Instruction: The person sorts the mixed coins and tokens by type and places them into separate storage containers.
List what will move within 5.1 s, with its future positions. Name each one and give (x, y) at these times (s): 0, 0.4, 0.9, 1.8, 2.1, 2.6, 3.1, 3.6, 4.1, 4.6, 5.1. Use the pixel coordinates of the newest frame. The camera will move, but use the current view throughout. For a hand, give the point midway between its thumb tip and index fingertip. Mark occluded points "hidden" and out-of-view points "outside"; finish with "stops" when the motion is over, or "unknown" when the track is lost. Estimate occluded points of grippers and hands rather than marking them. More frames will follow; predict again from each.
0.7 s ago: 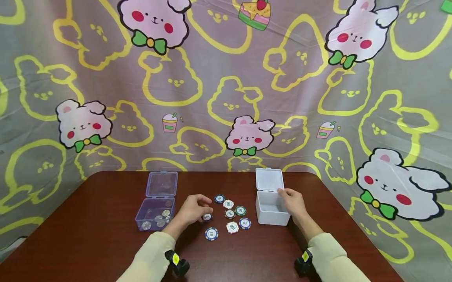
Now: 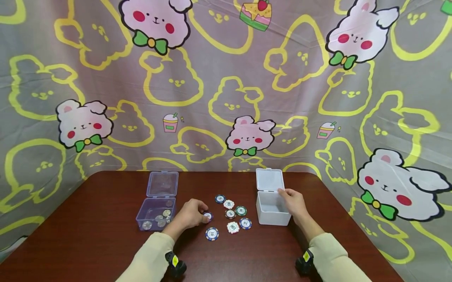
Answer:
dark purple poker chip: (207, 217) (207, 216) (207, 214) (210, 218) (213, 218) (224, 218) (236, 214) (248, 211) (261, 206) (271, 204) hidden
left hand: (208, 217) (208, 216) (206, 215) (208, 217) (211, 216) (221, 215) (234, 212) (245, 210) (259, 205) (269, 202) (266, 206)

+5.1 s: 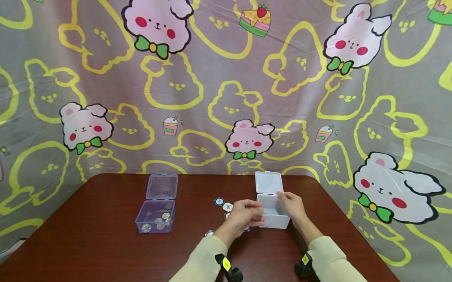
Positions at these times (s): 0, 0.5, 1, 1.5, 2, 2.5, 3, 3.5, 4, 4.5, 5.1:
blue and white poker chip: (210, 233) (210, 233) (210, 233) (210, 233) (212, 236) (212, 236) (211, 236) (211, 235) (210, 236) (214, 235) (232, 231)
left hand: (263, 209) (253, 221) (232, 229) (216, 230) (213, 234) (214, 238) (212, 238) (212, 239) (211, 235) (213, 234) (232, 229)

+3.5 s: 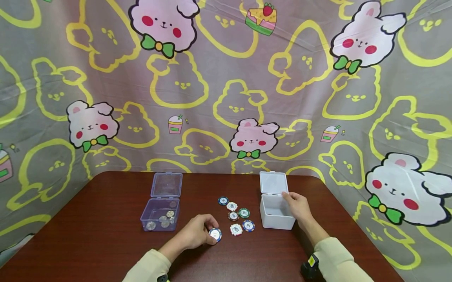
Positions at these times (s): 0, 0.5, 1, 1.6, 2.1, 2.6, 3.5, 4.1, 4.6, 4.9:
blue and white poker chip: (215, 234) (214, 235) (217, 235) (236, 231) (246, 223) (253, 217) (271, 208) (273, 212) stops
left hand: (216, 238) (214, 235) (217, 233) (236, 229) (246, 222) (252, 214) (269, 206) (266, 213) (249, 212) (237, 207)

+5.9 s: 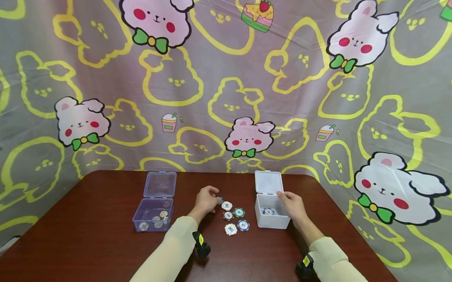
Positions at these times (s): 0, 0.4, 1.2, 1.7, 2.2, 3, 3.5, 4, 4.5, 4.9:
teal blue poker chip: (219, 201) (219, 200) (219, 201) (219, 202) (220, 204) (218, 208) (223, 211) (235, 214) (246, 214) (250, 212)
left hand: (219, 198) (220, 201) (219, 201) (219, 203) (220, 204) (217, 207) (222, 210) (235, 213) (245, 213) (248, 211)

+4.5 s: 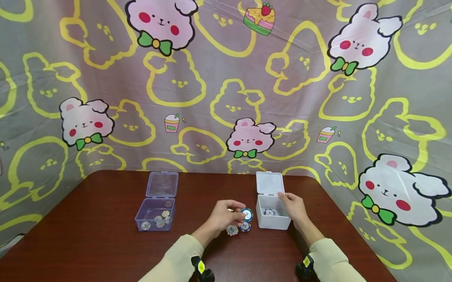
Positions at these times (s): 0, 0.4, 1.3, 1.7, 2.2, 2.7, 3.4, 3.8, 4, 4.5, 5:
teal blue poker chip: (247, 214) (251, 212) (260, 208) (265, 208) (269, 212) stops
left hand: (246, 213) (250, 211) (259, 206) (261, 205) (256, 211) (247, 219) (233, 227) (232, 231) stops

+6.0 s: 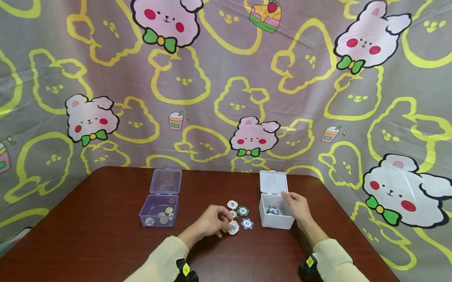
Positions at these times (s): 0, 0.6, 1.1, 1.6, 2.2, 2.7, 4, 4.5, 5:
white poker chip: (233, 227) (240, 223) (246, 220) (253, 216) (261, 210) (265, 206) hidden hidden hidden
left hand: (233, 226) (240, 222) (245, 219) (253, 215) (259, 209) (263, 205) (256, 212) (241, 210) (233, 212)

